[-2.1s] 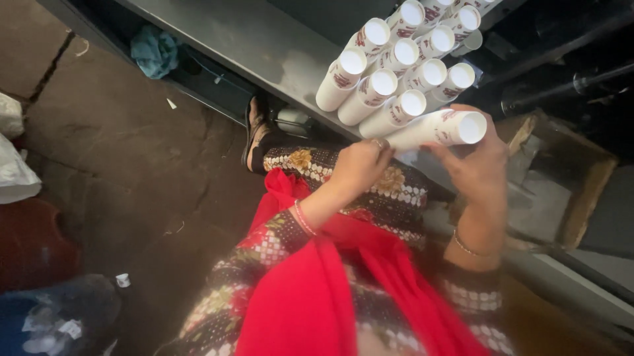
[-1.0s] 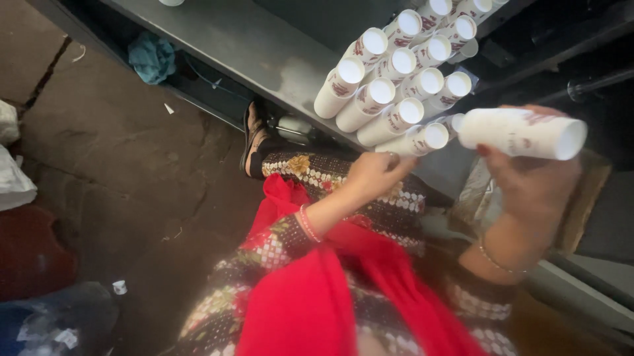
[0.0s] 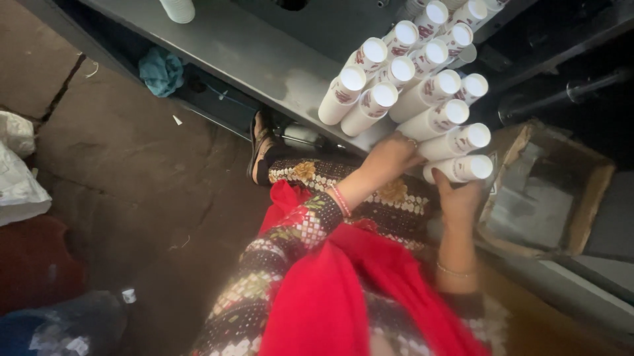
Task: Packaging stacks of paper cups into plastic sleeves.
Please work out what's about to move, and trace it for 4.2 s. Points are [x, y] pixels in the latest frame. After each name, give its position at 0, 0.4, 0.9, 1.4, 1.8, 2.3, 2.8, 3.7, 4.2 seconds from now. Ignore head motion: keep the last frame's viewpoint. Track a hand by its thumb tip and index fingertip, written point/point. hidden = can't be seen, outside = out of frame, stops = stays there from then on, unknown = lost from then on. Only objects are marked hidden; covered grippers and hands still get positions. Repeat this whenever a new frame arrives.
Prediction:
stack of white printed paper cups: [456, 144] [466, 133] stops
short stack of white printed paper cups: [459, 169] [401, 155] [384, 127] [384, 127] [384, 127] hidden hidden hidden hidden
stack of white printed paper cups: [178, 10] [178, 10] outside [286, 120] [440, 156] [455, 101] [455, 100] [407, 130] [410, 123]
left hand: [423, 158]/[411, 151] [292, 110]/[293, 113] outside [286, 143]/[277, 121] [397, 180]/[389, 152] [370, 135]/[365, 138] [381, 136]/[377, 147] [360, 143]/[358, 150] [381, 137]/[381, 147]
right hand: [434, 172]/[462, 160] [377, 170]/[392, 144] [368, 154]/[381, 135] [392, 171]/[392, 157] [395, 173]/[408, 143] [400, 131]/[417, 90] [397, 133]/[413, 95] [377, 153]/[390, 131] [392, 148]/[401, 127]

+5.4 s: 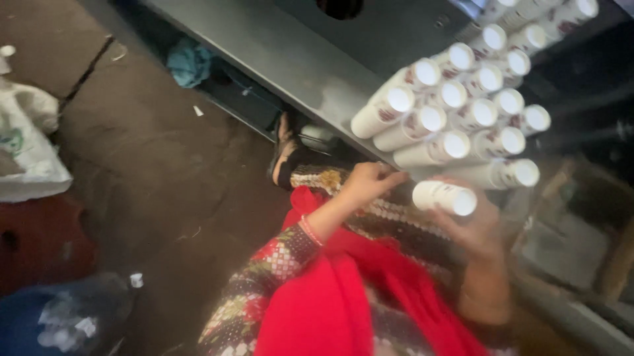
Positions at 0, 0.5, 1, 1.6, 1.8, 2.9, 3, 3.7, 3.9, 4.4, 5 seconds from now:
short stack of white printed paper cups: [444, 198] [446, 183] [436, 173] hidden hidden hidden hidden hidden hidden hidden hidden
stack of white printed paper cups: hidden outside outside [494, 184] [552, 193] [551, 172] [554, 171] [532, 153] [581, 179] [484, 193] [473, 171]
left hand: [402, 171]/[394, 177] outside [279, 12]/outside [428, 208]/[411, 178] [471, 208]/[458, 183] [459, 168]/[455, 161] [454, 171]/[451, 164] [445, 178]/[438, 193] [450, 180]/[440, 189] [430, 189]/[425, 187] [436, 183]/[423, 185]
right hand: [434, 208]/[445, 181] [437, 191]/[446, 176] [425, 181]/[443, 172] [476, 224]/[508, 189] [477, 211]/[507, 180] [472, 191]/[497, 160] [472, 189]/[497, 159] [470, 186]/[498, 157] [505, 188]/[537, 170] [449, 210]/[466, 188] [449, 200]/[456, 176]

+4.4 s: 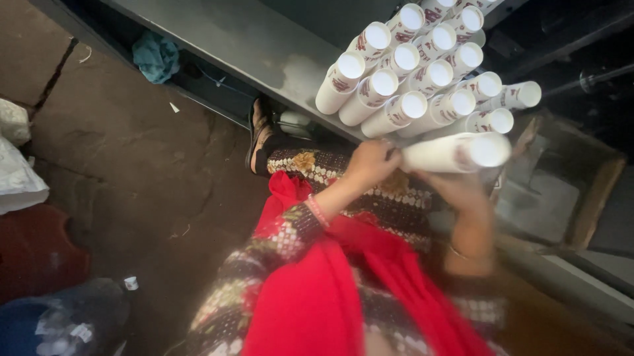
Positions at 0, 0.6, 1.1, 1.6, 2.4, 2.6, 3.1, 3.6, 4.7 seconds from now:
stack of white printed paper cups: [456, 153] [443, 132] [446, 131] [422, 132] [422, 132] [422, 132] [422, 132] [422, 132] hidden
short stack of white printed paper cups: hidden hidden hidden [445, 175] [380, 166] [383, 165] [413, 161] [565, 179] hidden
stack of white printed paper cups: hidden hidden hidden hidden outside outside [307, 91] [433, 164] [462, 143]
left hand: [400, 153]/[395, 152] [401, 144]/[391, 149] [413, 146]/[407, 157] [345, 129]/[345, 136] outside outside [307, 125]/[293, 103] [410, 184]/[400, 163] [404, 158]/[401, 164]
right hand: [419, 171]/[434, 148] [417, 161]/[423, 137] [425, 146]/[446, 116] [414, 181]/[426, 150] [369, 175]/[373, 158] [372, 176]/[377, 152] [398, 171]/[409, 153] [533, 184]/[540, 151] [426, 159]/[454, 127]

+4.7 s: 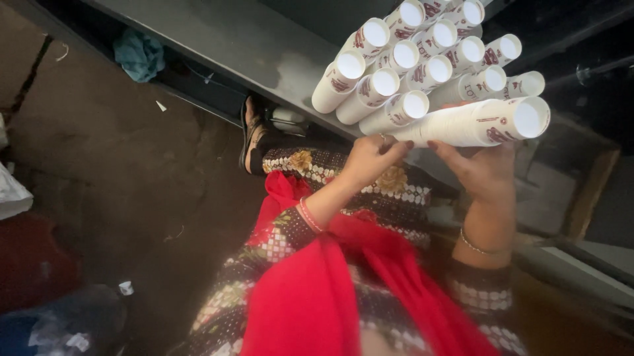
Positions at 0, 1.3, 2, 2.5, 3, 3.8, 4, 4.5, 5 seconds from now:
stack of white printed paper cups: [471, 124] [419, 131] [422, 128] [421, 154] [436, 184] [447, 187] [446, 189] [450, 187] [464, 187]
left hand: [408, 144]/[404, 150] [381, 154]/[380, 151] [404, 150]/[400, 149] [411, 178]/[405, 148] [424, 200]/[415, 180] [422, 208]/[417, 175] [420, 208]/[420, 172] stops
right hand: [431, 143]/[460, 108] [395, 149]/[414, 129] [436, 129]/[446, 122] [430, 162]/[453, 147] [464, 193]/[471, 166] [460, 204]/[469, 170] [462, 207]/[476, 169] [452, 204]/[468, 166] [477, 201]/[492, 165]

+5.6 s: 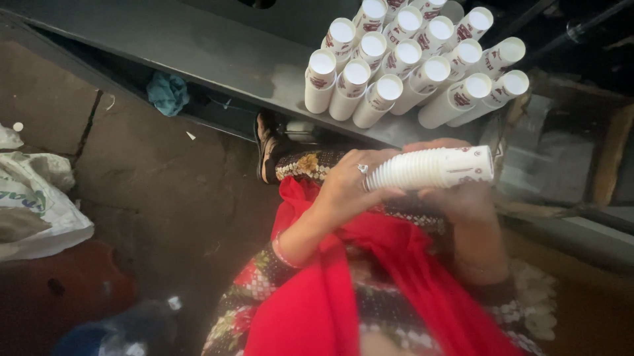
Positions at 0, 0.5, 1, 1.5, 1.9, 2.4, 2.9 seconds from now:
stack of white printed paper cups: [428, 168] [439, 166] [457, 165] [454, 176] [465, 176] [463, 173] [422, 158]
left hand: [400, 194]/[394, 154] [397, 192]/[395, 155] [402, 192]/[396, 154] [401, 197]/[400, 160] [402, 195]/[401, 159] [406, 198]/[403, 155] [405, 179]/[409, 142]
right hand: [428, 192]/[434, 148] [429, 181]/[448, 145] [427, 176]/[438, 150] [430, 188]/[450, 154] [440, 188]/[464, 157] [429, 194]/[445, 155] [392, 179]/[406, 150]

